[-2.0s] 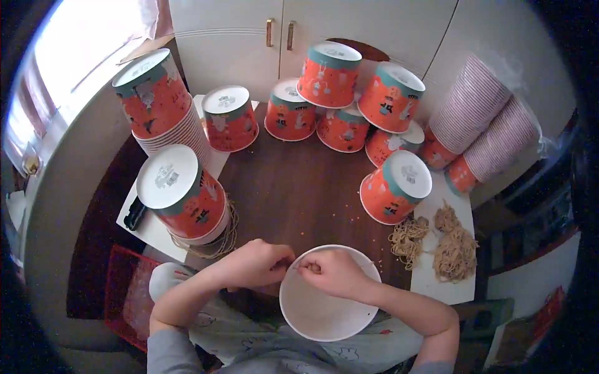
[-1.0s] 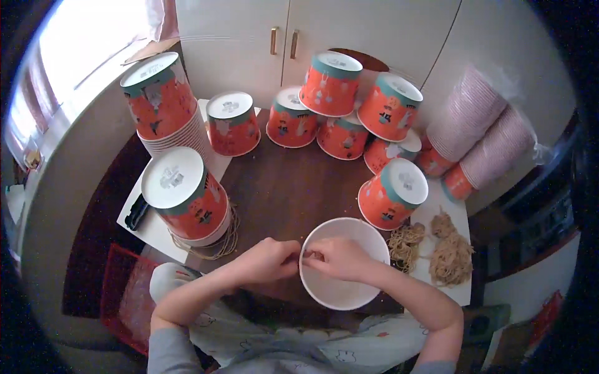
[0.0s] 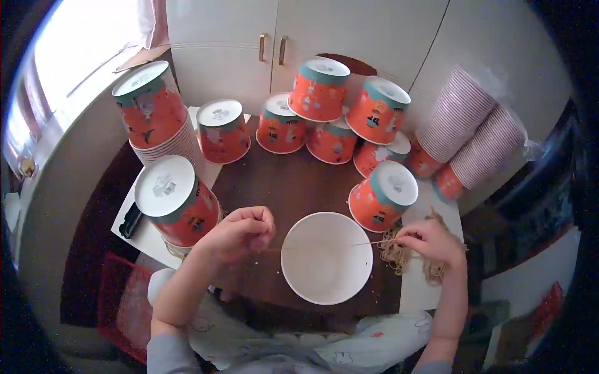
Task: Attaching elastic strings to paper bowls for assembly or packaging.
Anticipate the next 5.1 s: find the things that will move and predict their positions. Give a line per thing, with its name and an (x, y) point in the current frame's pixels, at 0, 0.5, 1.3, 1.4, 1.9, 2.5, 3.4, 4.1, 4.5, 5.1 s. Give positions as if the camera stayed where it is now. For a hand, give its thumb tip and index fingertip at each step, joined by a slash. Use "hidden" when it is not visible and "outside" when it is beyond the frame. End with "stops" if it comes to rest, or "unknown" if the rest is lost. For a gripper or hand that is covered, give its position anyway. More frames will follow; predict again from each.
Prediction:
piece of tan string: (328, 246) (297, 255) (301, 248) (300, 249) (302, 244) (294, 245) (286, 251) (285, 249) (286, 249) (287, 253)
left hand: (268, 225)/(268, 228) (274, 229)/(280, 228) (296, 254)/(298, 246) (295, 253)/(296, 246) (289, 248)/(289, 246) (283, 251)/(280, 247) (280, 262)/(280, 254) (280, 254)/(280, 245) (280, 255)/(280, 249) (280, 254)/(286, 258)
right hand: (397, 243)/(395, 240) (341, 274)/(341, 265) (314, 256)/(306, 247) (312, 255)/(305, 248) (305, 254)/(308, 247) (291, 256)/(295, 241) (287, 251)/(293, 235) (287, 252)/(293, 237) (286, 252)/(291, 239) (291, 253)/(293, 247)

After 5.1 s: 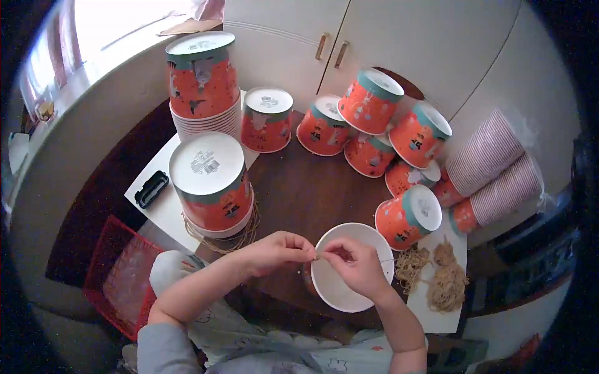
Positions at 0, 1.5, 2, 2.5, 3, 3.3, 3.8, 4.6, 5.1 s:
left hand: (312, 255)/(315, 259) (314, 257)/(319, 262) (312, 265)/(317, 259) (314, 255)/(311, 251) (313, 259)/(314, 252) (314, 262)/(312, 257) (316, 256)/(316, 256) (314, 259)/(316, 250) (305, 255)/(306, 249)
right hand: (323, 256)/(326, 250) (321, 263)/(322, 257) (325, 256)/(328, 253) (324, 259)/(327, 257) (326, 258)/(326, 258) (325, 259)/(325, 258) (325, 261)/(326, 259) (325, 257)/(325, 256) (325, 247)/(333, 225)

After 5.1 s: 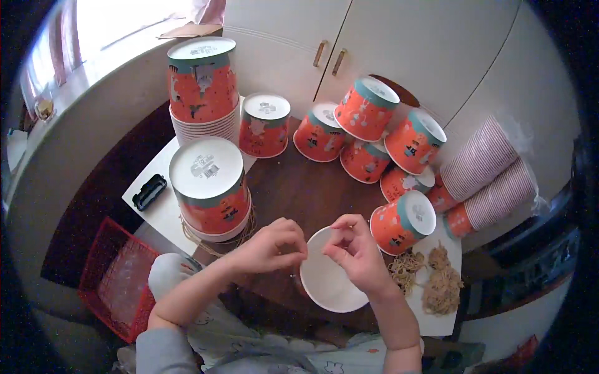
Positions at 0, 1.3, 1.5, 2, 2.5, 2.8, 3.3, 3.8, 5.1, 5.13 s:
orange paper bucket: (339, 269) (351, 271) (357, 268) (372, 267) (383, 265) (382, 264) (382, 263) (381, 259) (364, 282) (363, 283)
piece of tan string: (317, 253) (326, 254) (357, 255) (429, 266) (430, 262) (406, 289) (379, 269) (386, 266) (386, 329) (385, 330)
left hand: (303, 259)/(304, 253) (302, 258)/(303, 251) (310, 275)/(313, 263) (325, 298)/(333, 293) (342, 259)/(357, 252) (385, 305)/(385, 295) (354, 299)/(358, 292) (337, 301)/(351, 289) (308, 304)/(314, 296) (309, 304)/(315, 296)
right hand: (322, 251)/(330, 229) (343, 247)/(348, 227) (385, 263)/(381, 236) (479, 275)/(473, 266) (449, 258)/(441, 267) (445, 260)/(435, 272) (383, 289)/(388, 278) (357, 299)/(356, 290) (328, 304)/(327, 294) (327, 305)/(326, 294)

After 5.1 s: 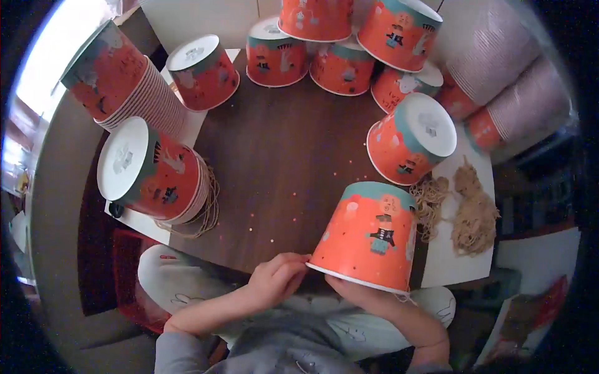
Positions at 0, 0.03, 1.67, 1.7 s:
orange paper bucket: (367, 237) (367, 238) (354, 231) (355, 231)
piece of tan string: (402, 298) (402, 299) (403, 280) (404, 280)
right hand: (327, 270)/(325, 256) (327, 270)/(324, 256) (315, 269)/(319, 252) (315, 269)/(319, 253)

